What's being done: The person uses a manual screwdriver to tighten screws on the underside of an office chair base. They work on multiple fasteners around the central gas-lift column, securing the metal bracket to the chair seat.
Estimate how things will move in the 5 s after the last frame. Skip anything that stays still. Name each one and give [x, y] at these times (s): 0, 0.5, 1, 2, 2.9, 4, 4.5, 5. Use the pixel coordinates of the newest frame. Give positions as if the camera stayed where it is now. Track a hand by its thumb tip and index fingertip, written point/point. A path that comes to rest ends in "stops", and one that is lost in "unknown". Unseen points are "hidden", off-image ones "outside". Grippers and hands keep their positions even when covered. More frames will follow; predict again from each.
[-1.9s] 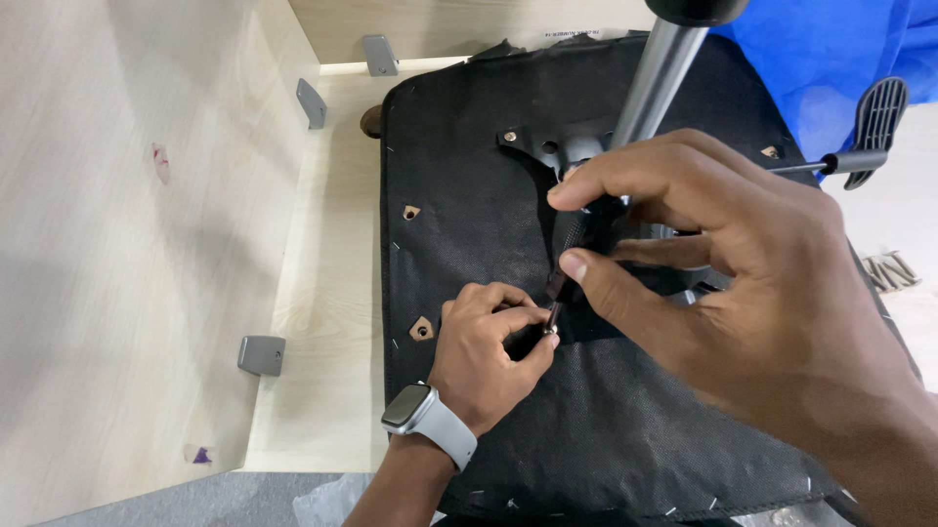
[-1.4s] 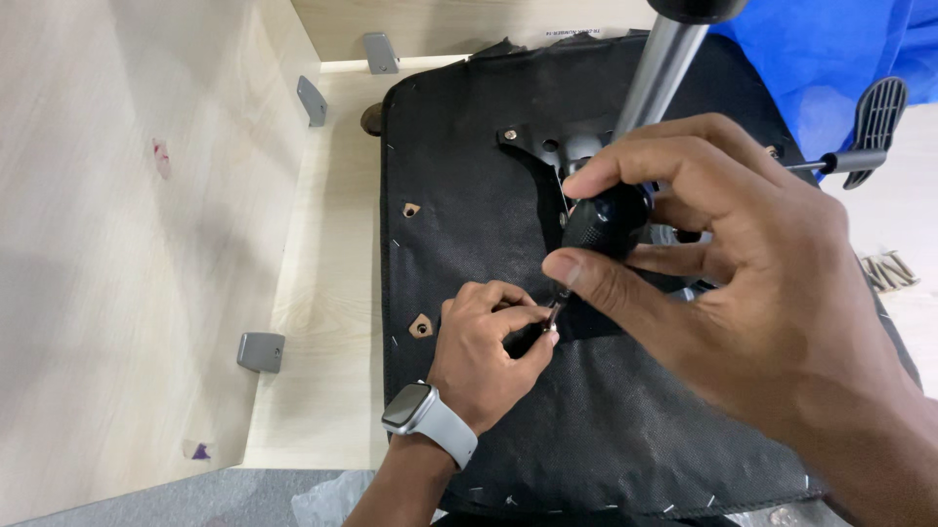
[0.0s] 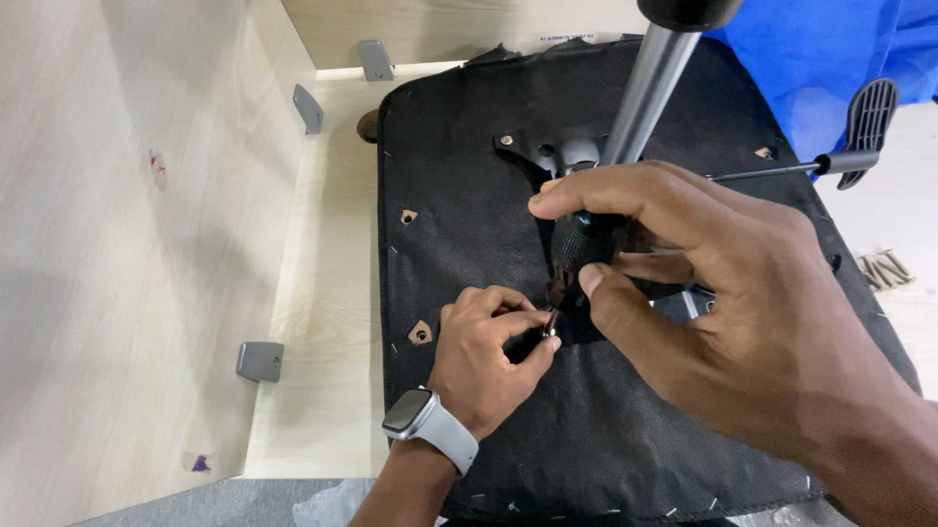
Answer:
right hand: [590, 280]/[559, 205] [549, 286]/[530, 230] [535, 301]/[536, 235] [572, 268]/[558, 217] [601, 257]/[565, 193] [558, 276]/[553, 218] [595, 259]/[569, 197] [560, 279]/[556, 227]

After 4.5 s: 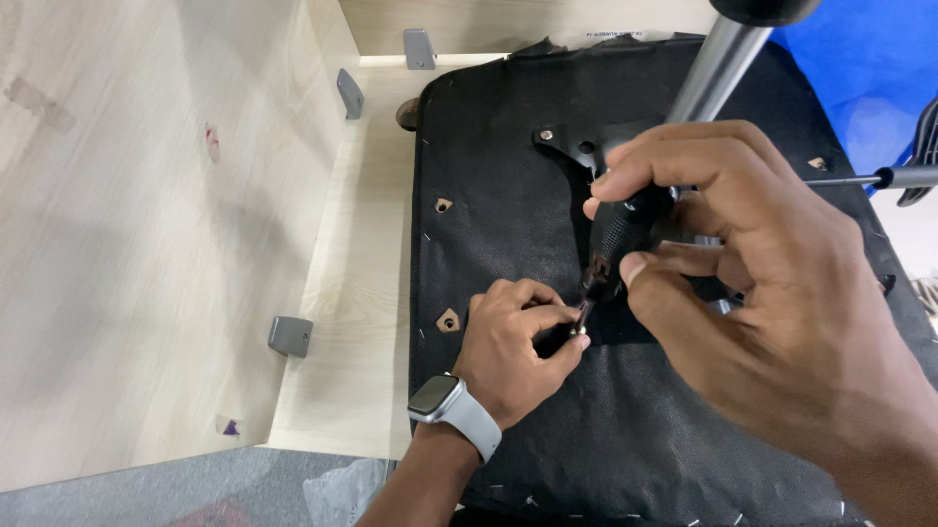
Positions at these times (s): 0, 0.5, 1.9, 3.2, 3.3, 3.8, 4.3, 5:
right hand: [642, 253]/[622, 188] [606, 271]/[606, 218] [595, 264]/[596, 202] [599, 276]/[616, 197] [605, 271]/[622, 198] [622, 265]/[614, 179] [606, 268]/[584, 186] [612, 251]/[606, 176]

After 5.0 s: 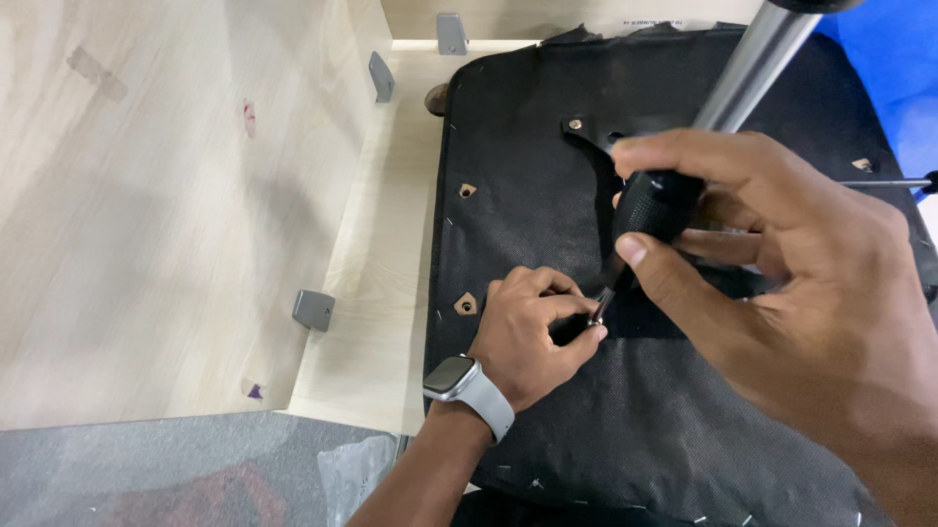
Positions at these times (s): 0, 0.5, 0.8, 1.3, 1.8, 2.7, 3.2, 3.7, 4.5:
black-handled screwdriver: [645, 224] [645, 221] [626, 220] [645, 223] stops
right hand: [640, 236]/[639, 158] [632, 239]/[671, 152] [641, 231]/[650, 152] [622, 237]/[656, 159] [639, 244]/[655, 164] [630, 238]/[646, 176] [624, 239]/[641, 188] [665, 224]/[665, 136] [654, 226]/[655, 141]

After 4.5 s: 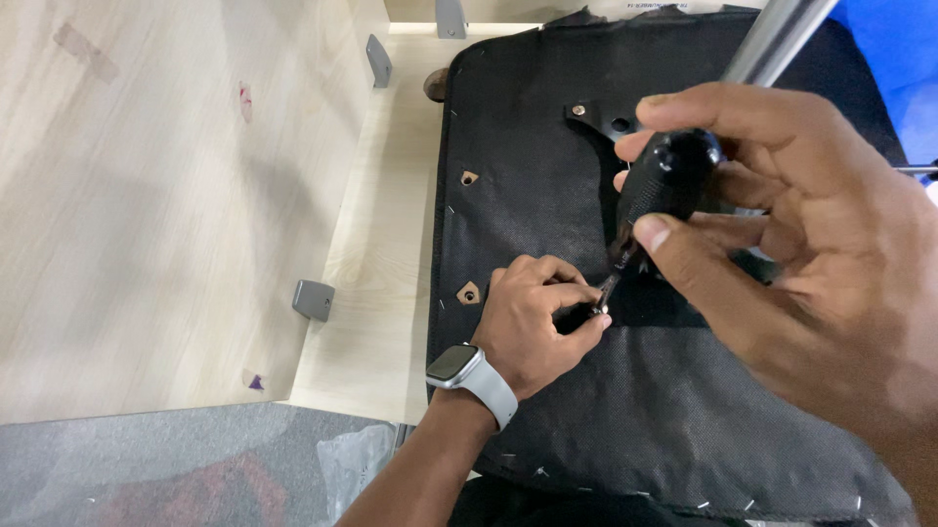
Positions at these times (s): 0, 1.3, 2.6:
right hand: [663, 210]/[665, 121] [651, 209]/[658, 141] [658, 215]/[684, 137]

